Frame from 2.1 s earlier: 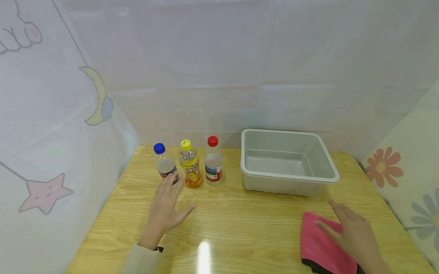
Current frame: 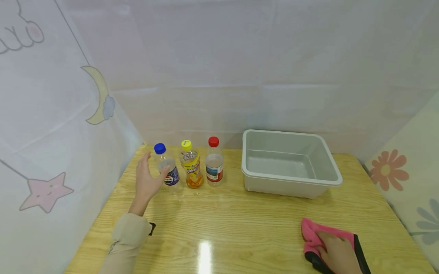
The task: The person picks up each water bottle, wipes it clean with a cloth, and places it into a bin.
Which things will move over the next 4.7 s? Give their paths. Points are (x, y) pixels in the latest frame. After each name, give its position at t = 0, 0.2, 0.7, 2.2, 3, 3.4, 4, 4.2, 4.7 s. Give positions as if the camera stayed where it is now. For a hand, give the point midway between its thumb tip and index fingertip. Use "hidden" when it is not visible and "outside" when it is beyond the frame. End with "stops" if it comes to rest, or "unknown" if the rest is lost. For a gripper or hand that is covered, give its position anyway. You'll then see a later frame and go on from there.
clear bottle with blue cap: (167, 167) (167, 167) (167, 168) (186, 182) (209, 188) (220, 193) (231, 199) stops
pink cloth with black edge: (333, 247) (332, 246) (326, 240) (319, 226) (303, 213) (295, 208) (281, 202) (276, 202) (263, 203)
left hand: (162, 160) (164, 160) (166, 160) (185, 177) (211, 181) (222, 186) (233, 191) (235, 192) (237, 192)
right hand: (323, 246) (325, 244) (331, 231) (333, 218) (317, 206) (308, 204) (291, 196) (284, 196) (266, 194)

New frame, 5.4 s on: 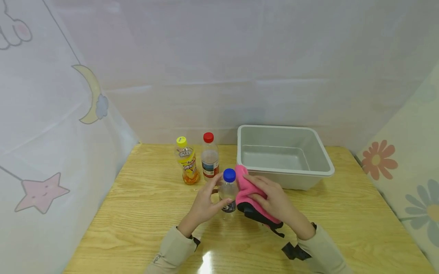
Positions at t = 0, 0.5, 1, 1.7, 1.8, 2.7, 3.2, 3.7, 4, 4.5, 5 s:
pink cloth with black edge: (256, 199) (253, 203) (251, 208) (254, 208) (255, 207) (258, 199) (256, 201) (255, 206) (253, 210) (254, 215) (256, 216)
right hand: (252, 187) (249, 187) (247, 192) (250, 192) (251, 191) (255, 182) (253, 185) (251, 189) (249, 192) (247, 199) (250, 200)

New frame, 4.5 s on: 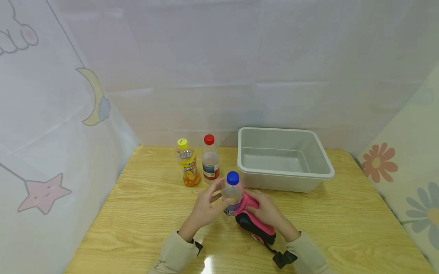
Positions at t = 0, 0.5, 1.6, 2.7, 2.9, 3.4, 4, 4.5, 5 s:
pink cloth with black edge: (254, 217) (256, 218) (262, 204) (257, 207) (256, 209) (255, 218) (263, 214) (264, 207) (261, 201)
right hand: (248, 201) (250, 202) (260, 187) (252, 190) (251, 193) (248, 204) (255, 199) (259, 192) (257, 186)

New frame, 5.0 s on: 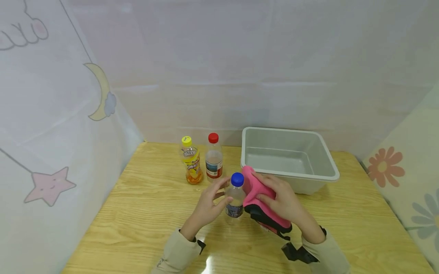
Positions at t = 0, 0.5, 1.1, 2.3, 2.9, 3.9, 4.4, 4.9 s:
pink cloth with black edge: (264, 202) (261, 203) (257, 210) (258, 219) (263, 208) (262, 199) (261, 200) (261, 203)
right hand: (260, 186) (254, 186) (253, 194) (253, 201) (261, 192) (259, 184) (256, 185) (256, 186)

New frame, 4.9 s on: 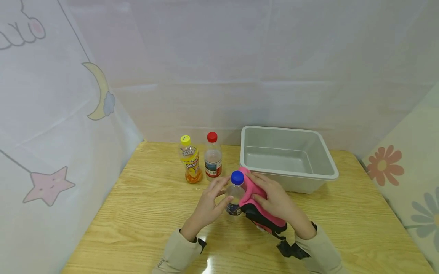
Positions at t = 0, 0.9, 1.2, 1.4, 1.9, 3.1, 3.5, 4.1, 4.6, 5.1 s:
pink cloth with black edge: (260, 202) (258, 213) (257, 217) (257, 219) (257, 221) (263, 205) (264, 202) (260, 204) (259, 209) (258, 216)
right hand: (254, 185) (252, 194) (251, 197) (250, 199) (250, 204) (259, 188) (257, 185) (254, 185) (254, 190) (252, 196)

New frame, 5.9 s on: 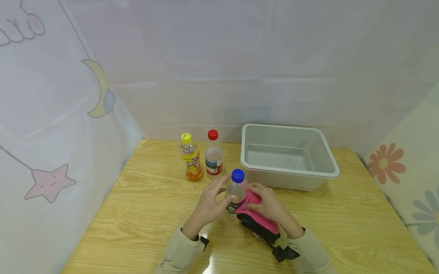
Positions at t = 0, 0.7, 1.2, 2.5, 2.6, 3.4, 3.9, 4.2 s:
pink cloth with black edge: (258, 215) (262, 209) (267, 203) (264, 202) (264, 204) (262, 216) (264, 218) (274, 214)
right hand: (249, 197) (255, 194) (261, 186) (253, 187) (254, 188) (250, 200) (253, 200) (265, 198)

